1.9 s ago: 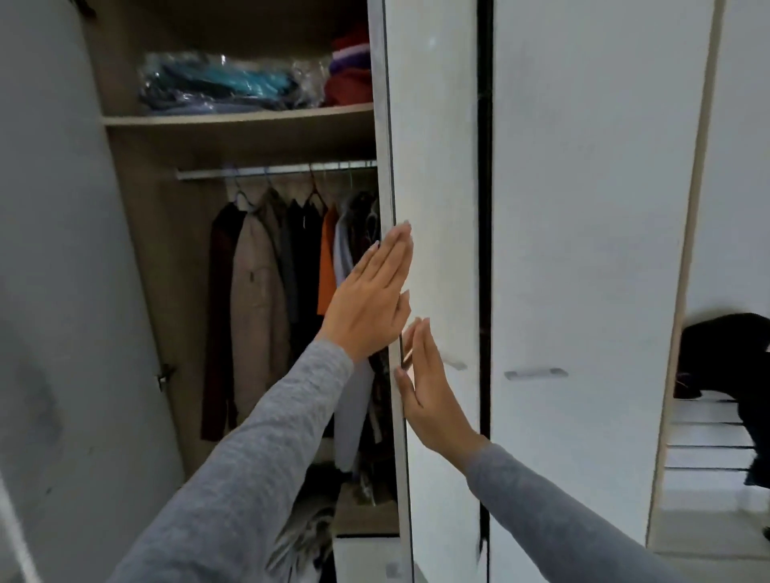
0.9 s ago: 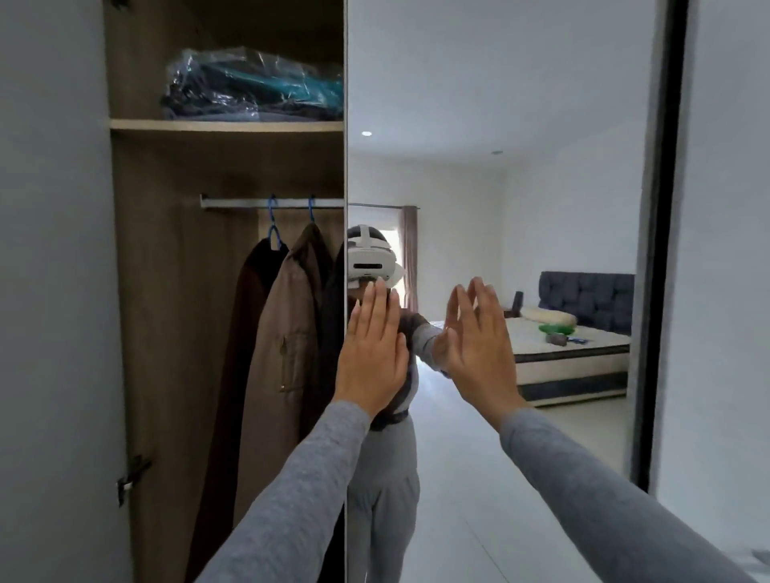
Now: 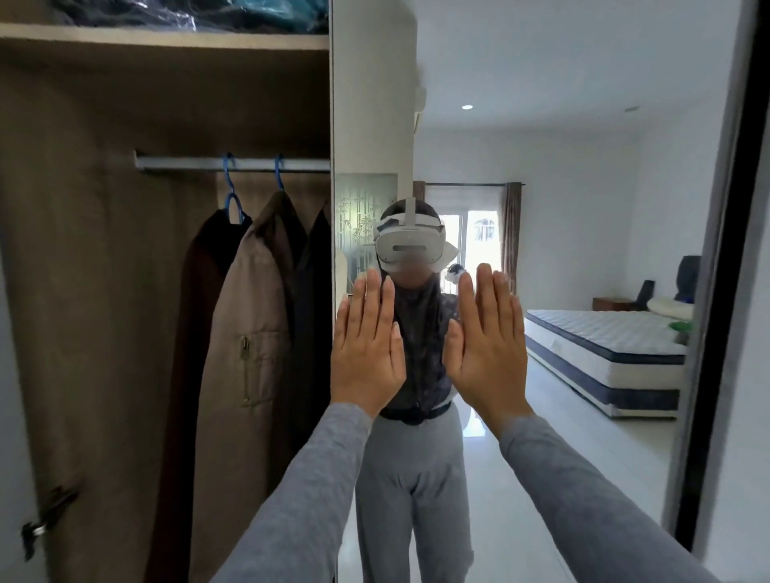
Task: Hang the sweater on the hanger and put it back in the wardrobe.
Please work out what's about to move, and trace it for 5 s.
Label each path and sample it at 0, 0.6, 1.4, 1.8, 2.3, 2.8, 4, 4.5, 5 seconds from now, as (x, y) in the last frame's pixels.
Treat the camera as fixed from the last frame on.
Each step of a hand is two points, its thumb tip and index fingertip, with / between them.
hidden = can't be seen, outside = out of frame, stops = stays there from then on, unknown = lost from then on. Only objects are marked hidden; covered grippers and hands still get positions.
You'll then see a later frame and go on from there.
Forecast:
white wardrobe door with blue sticker: (12, 469) (12, 469) outside outside outside (44, 242) (147, 265) (147, 261) (79, 313)
left hand: (391, 326)/(382, 281) (329, 416)/(307, 345) unknown
right hand: (458, 318)/(471, 273) (471, 434)/(463, 369) unknown

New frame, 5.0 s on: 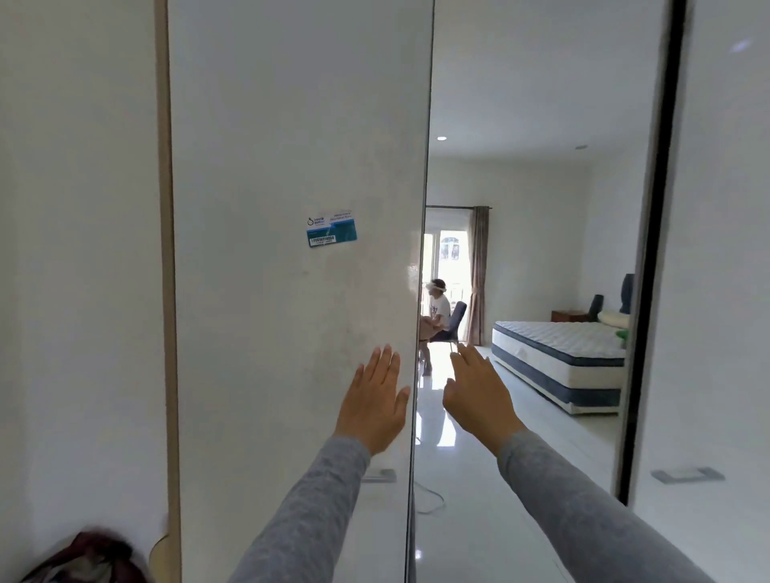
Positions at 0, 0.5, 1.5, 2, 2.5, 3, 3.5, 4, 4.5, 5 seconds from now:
plain white wardrobe door: (712, 301) (712, 301) (712, 301) outside outside outside outside outside outside outside
left hand: (407, 384)/(395, 347) (603, 380)/(577, 341) (703, 509)/(710, 485) (763, 556)/outside outside outside outside outside outside outside
right hand: (451, 375)/(451, 341) (677, 387)/(658, 363) (744, 489)/(725, 483) outside/(765, 514) outside outside outside outside outside outside

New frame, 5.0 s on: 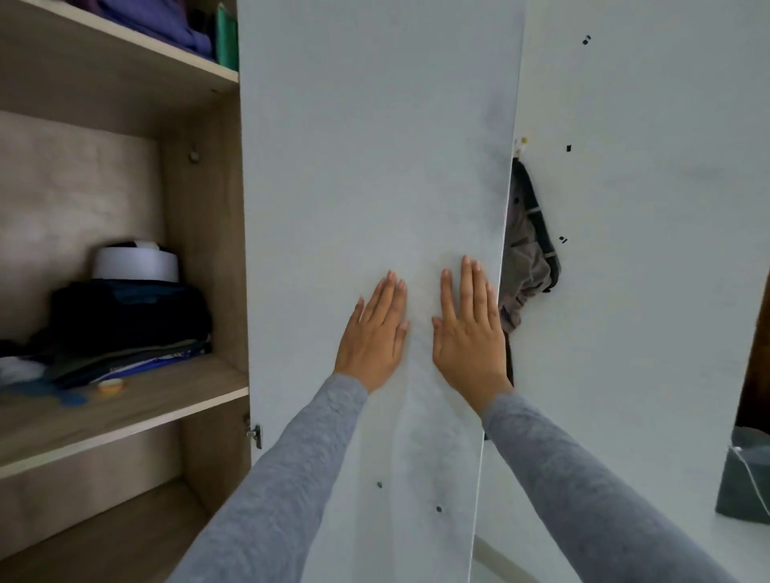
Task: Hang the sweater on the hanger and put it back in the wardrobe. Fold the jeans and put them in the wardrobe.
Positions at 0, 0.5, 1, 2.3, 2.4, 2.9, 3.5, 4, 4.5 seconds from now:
plain white wardrobe door: (375, 252) (422, 297) (422, 297) hidden hidden hidden hidden hidden hidden
left hand: (401, 321)/(396, 285) (315, 419)/(292, 373) unknown
right hand: (442, 315)/(453, 272) (385, 410)/(378, 366) outside unknown

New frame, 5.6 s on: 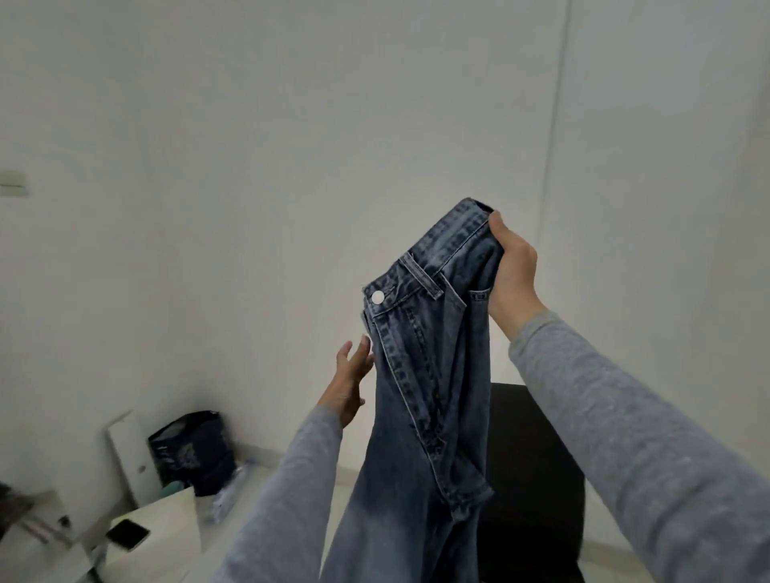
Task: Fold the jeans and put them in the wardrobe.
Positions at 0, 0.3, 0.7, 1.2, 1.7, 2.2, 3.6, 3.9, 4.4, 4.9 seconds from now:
blue jeans: (421, 415) (471, 419) (488, 454) (404, 486) (369, 449) (413, 443) (458, 429) (469, 427) (439, 413) (454, 398)
left hand: (369, 334)/(365, 342) (422, 344)/(449, 389) (455, 383)/(465, 396) (329, 315)/(335, 326) (284, 282)/(311, 266) (337, 305)/(308, 311) (398, 367)/(410, 382) (402, 380)/(411, 387) (367, 266)/(378, 279) (390, 241)/(379, 255)
right hand: (480, 214)/(477, 236) (530, 218)/(508, 234) (567, 231)/(564, 254) (520, 307)/(531, 322) (517, 256)/(511, 257) (542, 262)/(538, 264) (482, 254)/(493, 270) (512, 245)/(528, 270) (598, 220)/(589, 248) (573, 241)/(583, 275)

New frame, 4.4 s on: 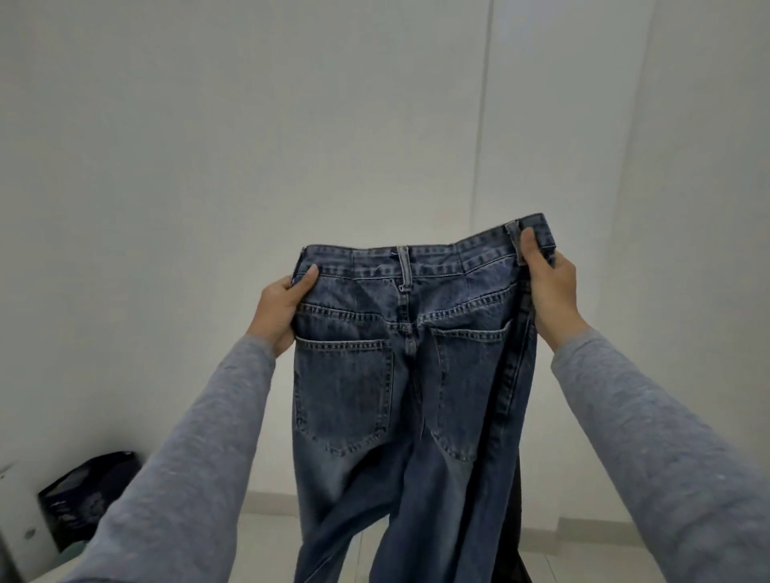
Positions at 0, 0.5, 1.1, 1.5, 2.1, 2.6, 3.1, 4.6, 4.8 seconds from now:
blue jeans: (411, 403) (416, 391) (429, 388) (425, 395) (423, 398) (397, 392) (386, 390) (417, 421) (383, 495)
left hand: (320, 272)/(329, 284) (341, 247)/(332, 261) (420, 224)/(419, 248) (416, 230)/(413, 252) (430, 246)/(430, 245) (377, 229)/(380, 224) (353, 271)/(349, 272) (379, 323)/(386, 322) (370, 335)/(375, 338)
right hand: (523, 230)/(517, 253) (501, 248)/(510, 276) (439, 230)/(445, 234) (449, 236)/(454, 249) (432, 246)/(422, 239) (431, 268)/(446, 258) (410, 234)/(420, 257) (478, 312)/(467, 344) (436, 419)/(415, 443)

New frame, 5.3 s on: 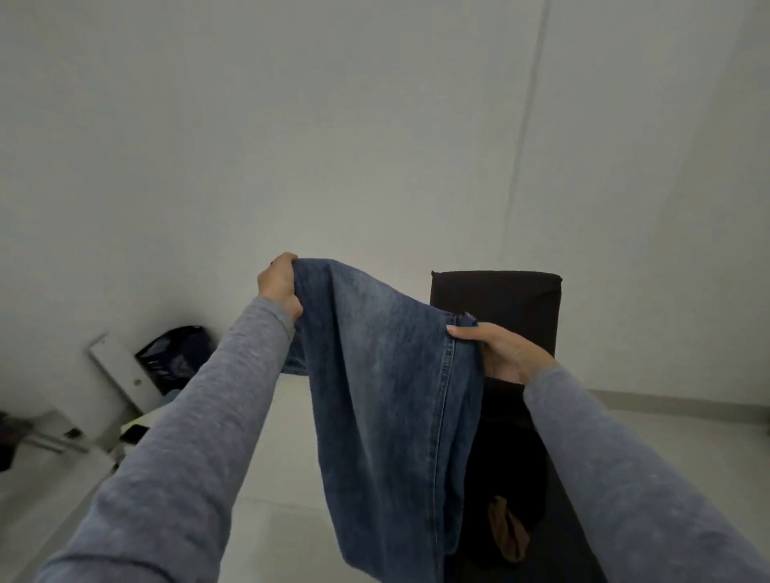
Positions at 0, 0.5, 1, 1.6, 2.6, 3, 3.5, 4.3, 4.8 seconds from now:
blue jeans: (391, 403) (429, 337) (433, 370) (400, 357) (401, 399) (414, 409) (458, 354) (573, 336) (606, 314)
left hand: (300, 260)/(306, 265) (349, 260)/(355, 256) (406, 218)/(412, 230) (323, 232)/(324, 243) (323, 283)/(331, 292) (370, 314)/(362, 322) (432, 257)/(438, 245) (521, 247)/(514, 258) (582, 238)/(575, 244)
right hand: (441, 335)/(434, 337) (495, 213)/(479, 219) (554, 263)/(576, 281) (502, 236)/(483, 239) (488, 266)/(482, 268) (497, 309)/(497, 322) (569, 263)/(569, 269) (688, 265)/(696, 267) (740, 261)/(766, 278)

